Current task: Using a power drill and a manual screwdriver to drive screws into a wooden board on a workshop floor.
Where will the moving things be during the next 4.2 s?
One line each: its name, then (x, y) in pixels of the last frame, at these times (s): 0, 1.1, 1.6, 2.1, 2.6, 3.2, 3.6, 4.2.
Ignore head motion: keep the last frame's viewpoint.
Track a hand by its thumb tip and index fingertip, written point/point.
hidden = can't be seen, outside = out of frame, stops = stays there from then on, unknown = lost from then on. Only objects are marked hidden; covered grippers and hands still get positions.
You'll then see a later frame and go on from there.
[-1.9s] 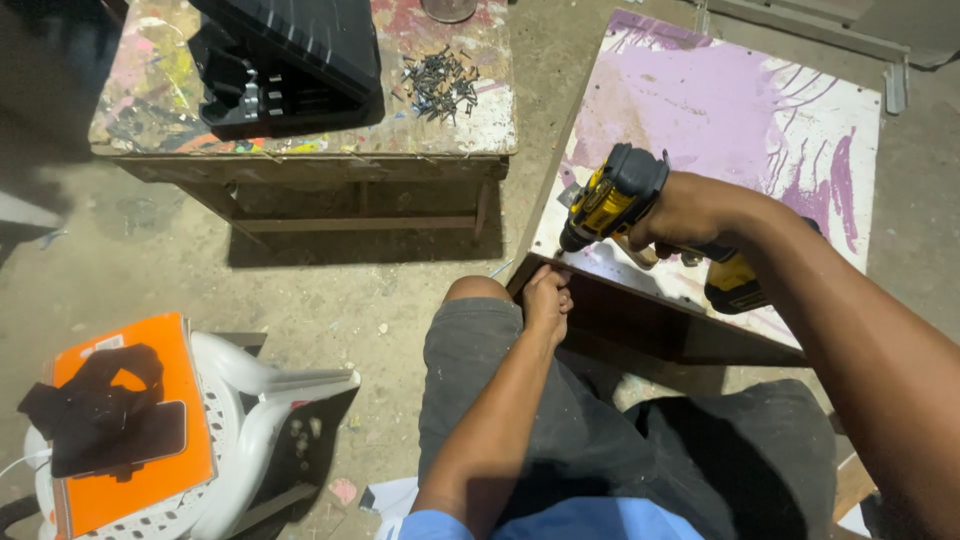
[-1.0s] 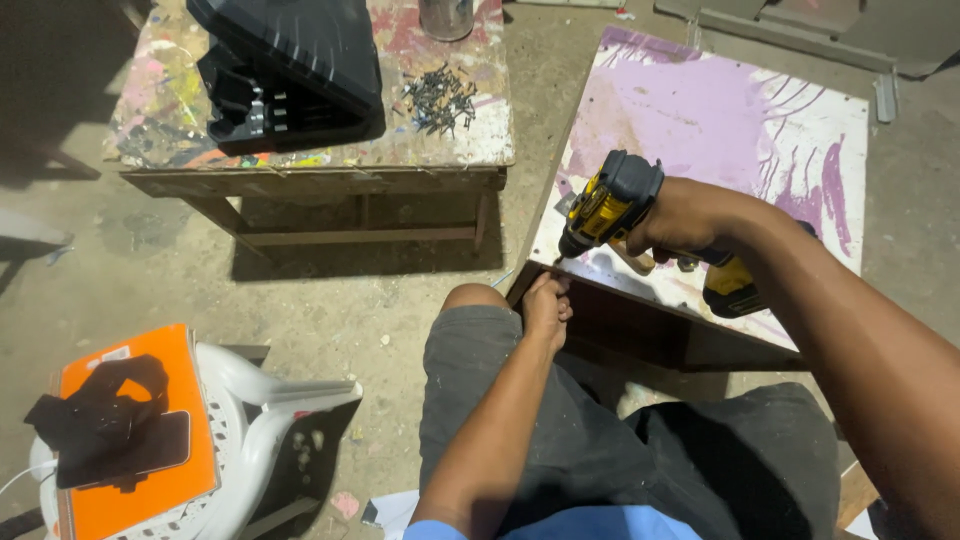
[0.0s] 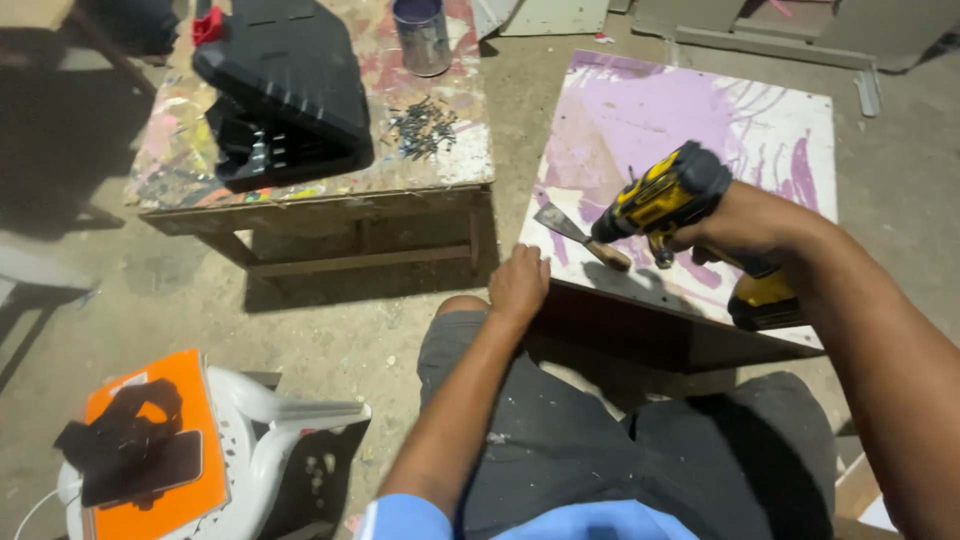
yellow and black cordless drill: (702, 222) (765, 226) (759, 212) stops
putty knife with wooden handle: (585, 240) (585, 240) (581, 225) (590, 286) (588, 288) (566, 251) (563, 249) (576, 261)
left hand: (546, 263)/(536, 259) (469, 234)/(482, 228) (538, 245)/(526, 246) (532, 264)/(526, 277) (524, 258)/(543, 279) (523, 259)/(549, 276) stops
right hand: (682, 250)/(670, 238) (675, 201)/(693, 161) (570, 223)/(577, 217) (563, 270)/(565, 281) (566, 269)/(568, 280) (563, 267)/(570, 261) (564, 258)/(565, 263) (577, 270)/(568, 268)

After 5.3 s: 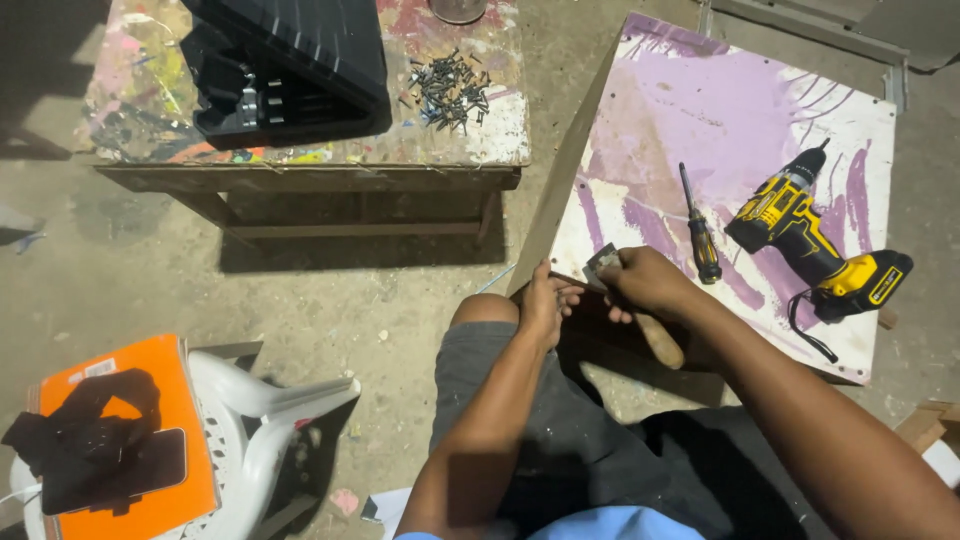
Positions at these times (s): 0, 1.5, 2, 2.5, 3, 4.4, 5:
putty knife with wooden handle: (636, 309) (595, 313) (633, 284) (651, 277) (650, 274) (635, 288) (644, 278)
right hand: (602, 274)/(607, 283) (587, 281)/(580, 299) (613, 277)/(617, 276) (621, 279)/(599, 263) (603, 283)/(606, 281) (595, 270)/(597, 287) (587, 299)/(605, 296)

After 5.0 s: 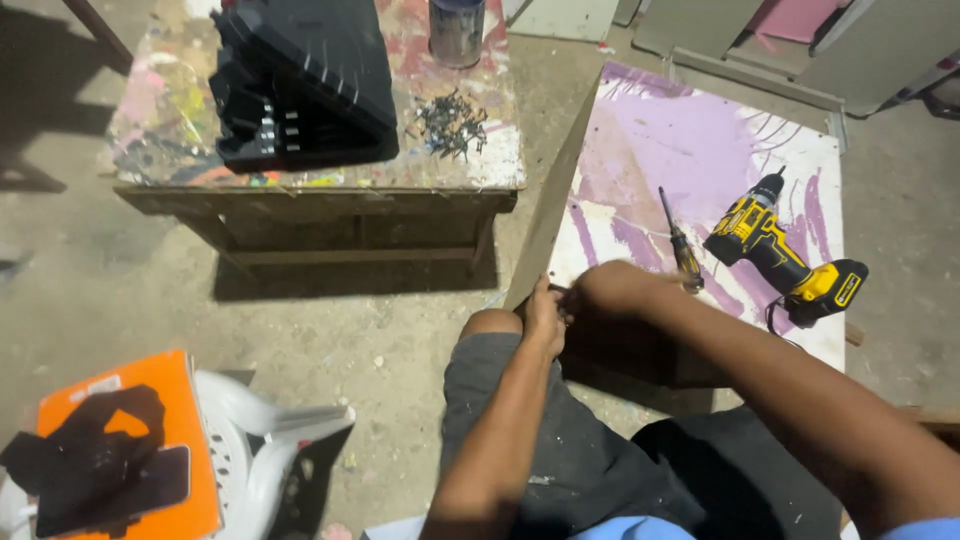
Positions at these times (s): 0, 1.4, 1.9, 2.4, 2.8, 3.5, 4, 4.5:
putty knife with wooden handle: (633, 287) (607, 320) (670, 307) (621, 327) (639, 301) (609, 305) (622, 326) (640, 277)
left hand: (547, 272)/(562, 287) (546, 269)/(561, 291) (578, 278)/(573, 307) (553, 274)/(571, 299) (552, 270)/(564, 297) (544, 266)/(557, 282) (545, 271)/(563, 296) (548, 269)/(568, 294)
right hand: (581, 306)/(597, 304) (580, 286)/(587, 294) (663, 243)/(652, 256) (592, 288)/(597, 297) (603, 291)/(598, 289) (580, 300)/(590, 303) (589, 288)/(597, 298) (601, 294)/(595, 291)

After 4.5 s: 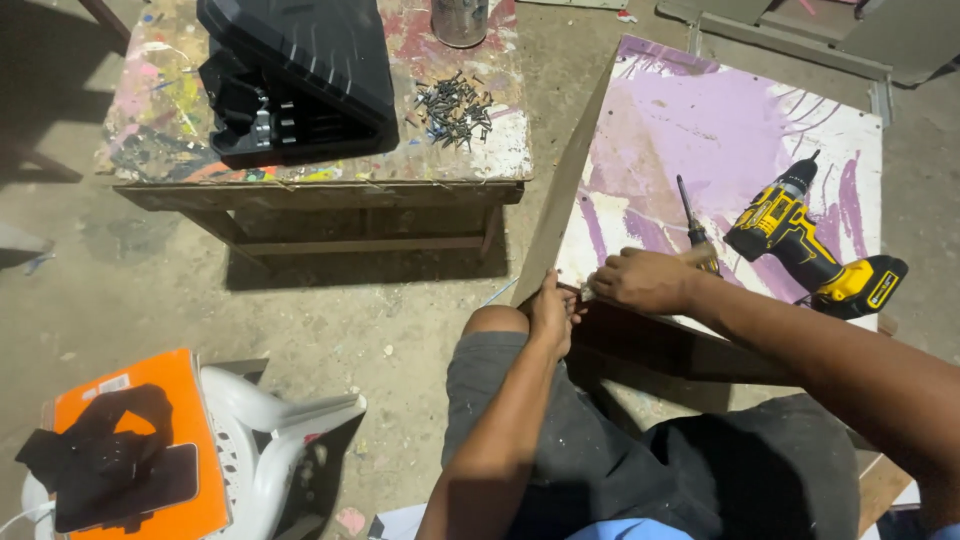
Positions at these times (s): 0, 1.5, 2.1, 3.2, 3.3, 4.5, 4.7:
yellow and black cordless drill: (797, 240) (797, 240) (797, 240) (803, 263) (798, 256) (706, 391) (706, 396)
putty knife with wooden handle: (648, 273) (637, 260) (701, 327) (772, 315) stops
left hand: (552, 265)/(572, 290) (546, 262)/(566, 290) (541, 267)/(577, 296) (605, 326)/(612, 323) (598, 326)/(605, 322) (574, 288)/(583, 276) (577, 290)/(585, 279)
right hand: (606, 291)/(601, 287) (592, 286)/(604, 289) (678, 273)/(677, 281) (783, 274)/(802, 227) (775, 271)/(796, 222) (681, 399)/(681, 391) (679, 400)/(677, 397)

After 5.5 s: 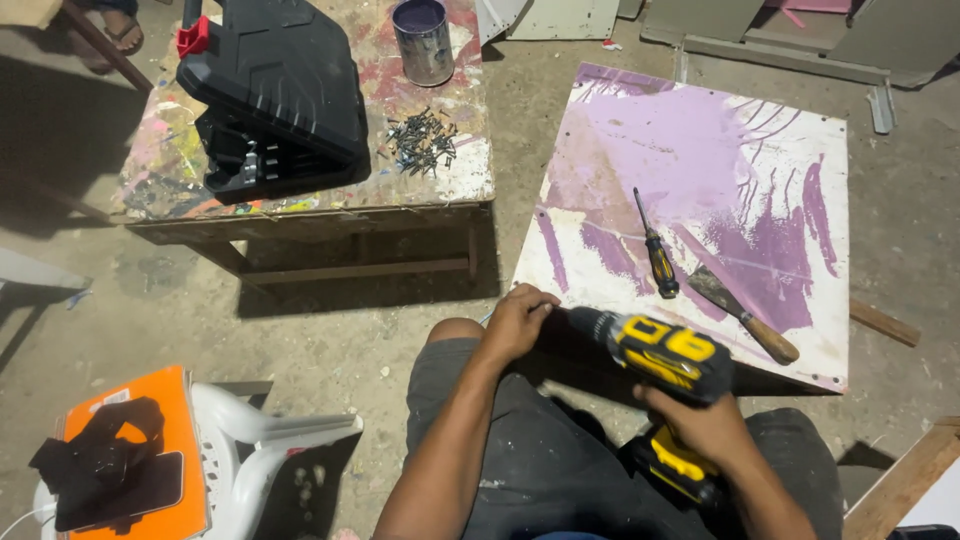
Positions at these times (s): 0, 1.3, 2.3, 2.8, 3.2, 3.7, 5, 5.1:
yellow and black cordless drill: (666, 390) (624, 264) (615, 246) (611, 245) (612, 242) (609, 242) stops
left hand: (550, 311)/(559, 307) (529, 254)/(537, 258) (572, 195)/(574, 206) (565, 193)/(568, 202) (567, 192)/(570, 201) (568, 193)/(570, 202) (565, 202)/(567, 213) (565, 203)/(568, 216)
right hand: (644, 409)/(657, 376) (610, 286)/(634, 285) (606, 282)/(609, 278) (599, 280)/(606, 273) (590, 279)/(610, 275) (598, 285)/(604, 278) (605, 283)/(613, 283) (606, 283)/(613, 280)

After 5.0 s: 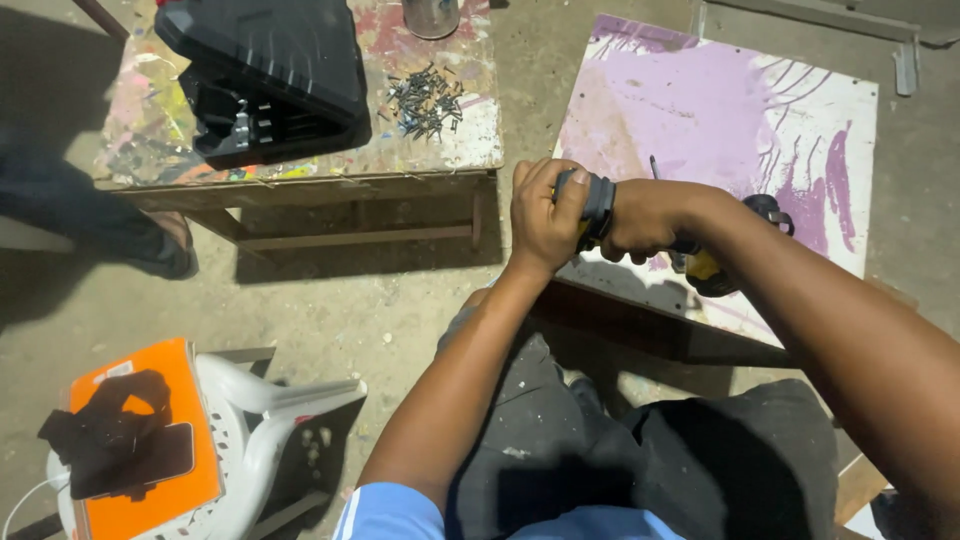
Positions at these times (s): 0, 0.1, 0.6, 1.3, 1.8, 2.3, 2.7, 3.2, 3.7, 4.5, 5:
yellow and black cordless drill: (630, 225) (629, 224) (628, 236) (776, 248) (879, 393) (918, 393) (872, 377) (842, 369) (824, 353) (763, 296) (797, 321)
left hand: (586, 173)/(586, 185) (586, 175)/(587, 187) (584, 193)/(584, 197) (509, 245)/(521, 254) (546, 268)/(557, 288) (632, 344)/(622, 348) (659, 312)/(660, 329) (652, 313)/(656, 330) (655, 311)/(659, 321) (654, 313)/(647, 327) (659, 315)/(651, 330)
right hand: (621, 260)/(629, 260) (622, 260)/(630, 257) (618, 267)/(628, 270) (750, 259)/(738, 232) (865, 393)/(875, 367) (889, 379)/(913, 363) (832, 389)/(843, 359) (813, 386)/(804, 366) (804, 375)/(799, 353) (753, 348)/(765, 317) (771, 362)/(789, 338)

